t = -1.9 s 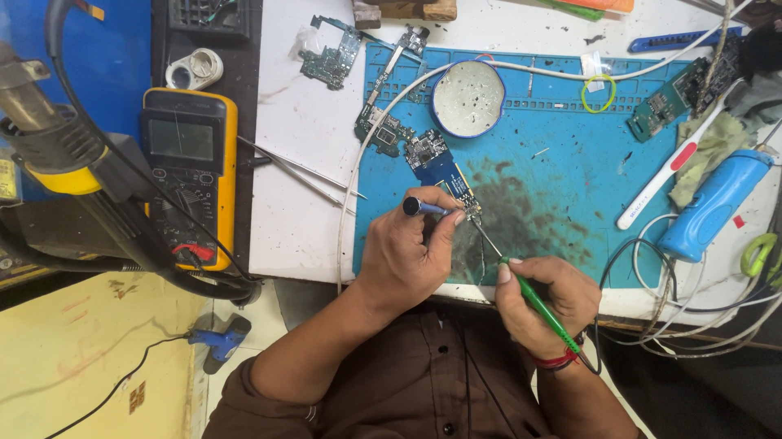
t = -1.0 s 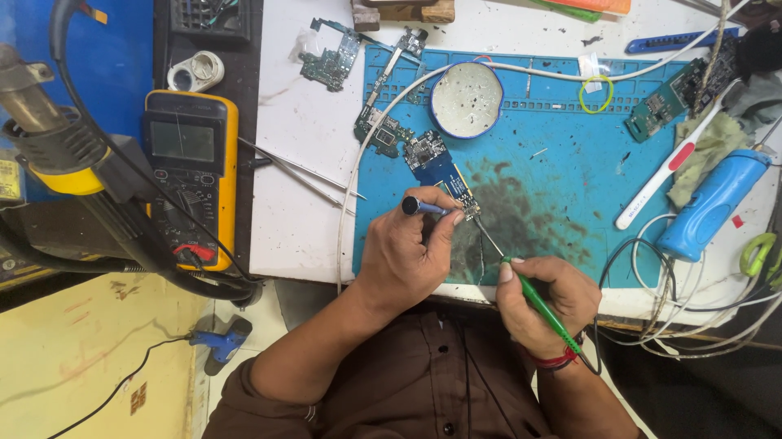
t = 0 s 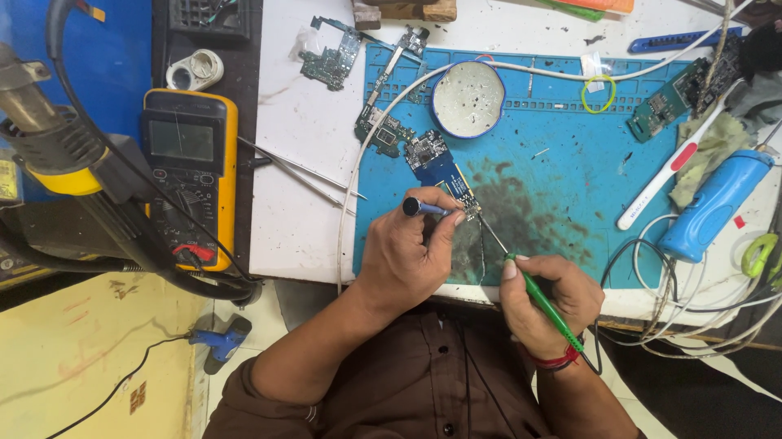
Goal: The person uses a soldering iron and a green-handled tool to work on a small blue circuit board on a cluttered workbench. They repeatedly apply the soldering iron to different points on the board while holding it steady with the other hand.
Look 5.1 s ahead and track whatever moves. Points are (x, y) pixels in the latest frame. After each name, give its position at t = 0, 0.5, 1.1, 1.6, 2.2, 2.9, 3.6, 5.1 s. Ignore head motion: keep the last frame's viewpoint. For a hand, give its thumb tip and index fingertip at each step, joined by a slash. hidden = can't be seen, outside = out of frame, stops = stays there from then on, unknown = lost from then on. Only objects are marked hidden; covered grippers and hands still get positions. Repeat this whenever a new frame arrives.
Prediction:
left hand: (459, 215)/(442, 201) (468, 216)/(427, 179) (465, 215)/(429, 171) (465, 216)/(417, 180) (464, 216)/(415, 185) (464, 217)/(418, 184) (463, 216)/(416, 186) (465, 212)/(433, 169)

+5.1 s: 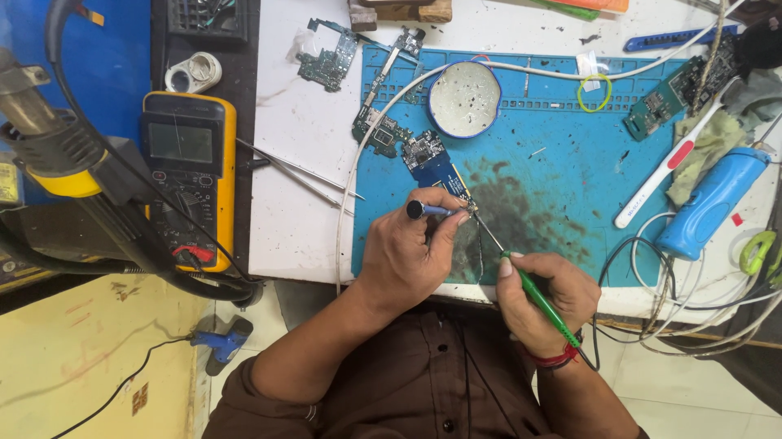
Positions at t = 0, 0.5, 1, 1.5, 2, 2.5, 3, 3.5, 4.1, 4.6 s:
green-handled soldering iron: (534, 293) (545, 280) (537, 289) stops
left hand: (462, 215)/(428, 172) (460, 214)/(442, 193) (460, 212)/(419, 182) (461, 213)/(427, 182) (459, 213)/(413, 189) (460, 214)/(420, 183) (458, 211)/(420, 179) (458, 214)/(412, 190) stops
right hand: (509, 264)/(517, 260) (519, 255)/(531, 246) (509, 260)/(523, 255) stops

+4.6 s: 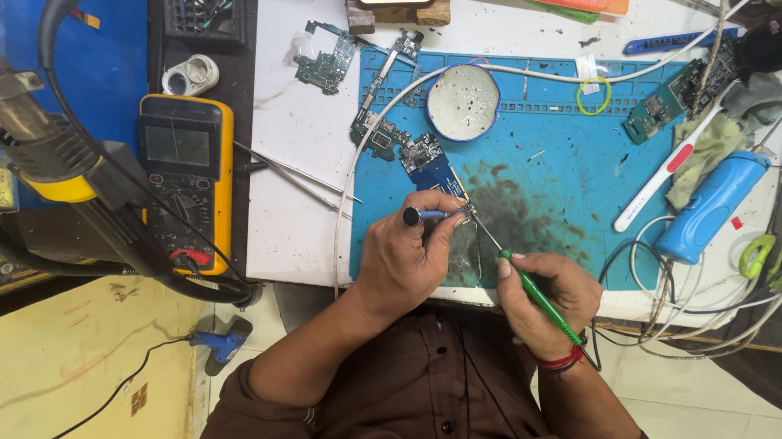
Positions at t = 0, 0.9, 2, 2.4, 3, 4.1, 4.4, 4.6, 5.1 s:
green-handled soldering iron: (533, 290) (507, 259) (503, 256) (618, 220) (531, 294) stops
blue precision screwdriver: (434, 215) (404, 206) (382, 210) (399, 209) (420, 208) stops
small blue circuit board: (435, 172) (435, 172) (479, 180) (484, 173) stops
left hand: (458, 216)/(410, 194) (434, 213)/(421, 199) (412, 214)/(398, 200) (432, 215)/(421, 205) (446, 212)/(433, 204) (449, 212)/(433, 201) (450, 213)/(432, 200) (449, 212)/(430, 191) (451, 213)/(421, 175)
right hand: (506, 264)/(517, 258) (485, 247)/(485, 224) (476, 239)/(480, 224) (638, 221)/(621, 188) (504, 270)/(515, 264) stops

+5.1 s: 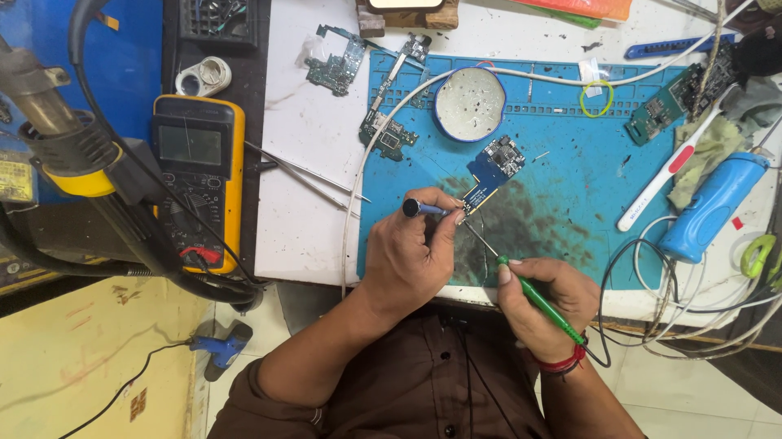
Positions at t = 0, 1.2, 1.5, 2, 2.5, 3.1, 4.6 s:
blue precision screwdriver: (433, 210) (430, 211) (431, 210) (432, 212) (432, 213) (347, 246) hidden
left hand: (458, 212)/(431, 174) (456, 213)/(439, 192) (456, 212)/(439, 199) (456, 215)/(430, 179) (456, 216)/(440, 202) (357, 257)/(335, 259) (754, 91)/outside

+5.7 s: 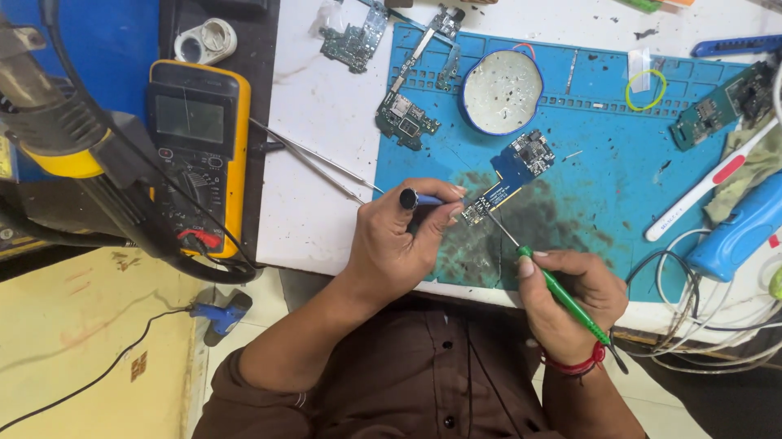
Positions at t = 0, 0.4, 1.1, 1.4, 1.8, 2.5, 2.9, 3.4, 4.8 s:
green-handled soldering iron: (557, 289) (558, 289) (554, 287) (555, 287) (567, 247) (547, 191) (544, 205) (516, 253) (566, 274)
blue precision screwdriver: (430, 200) (431, 200) (430, 201) (430, 200) (422, 195) (392, 187) (387, 189) (401, 192) (427, 196)
small blue circuit board: (512, 174) (512, 174) (512, 174) (512, 174) (512, 174) (507, 177) (481, 186) (485, 206) (477, 227)
left hand: (454, 203)/(450, 192) (454, 204)/(450, 190) (455, 204)/(452, 183) (455, 204)/(451, 189) (449, 202)/(446, 188) (422, 195)/(420, 184) (417, 194)/(415, 184) (428, 196)/(423, 182) (454, 199)/(445, 191)
right hand: (528, 261)/(540, 257) (531, 261)/(542, 258) (529, 259)/(541, 255) (528, 259)/(541, 255) (542, 237)/(549, 214) (516, 210)/(539, 170) (502, 213)/(531, 184) (480, 261)/(500, 237) (543, 251)/(552, 244)

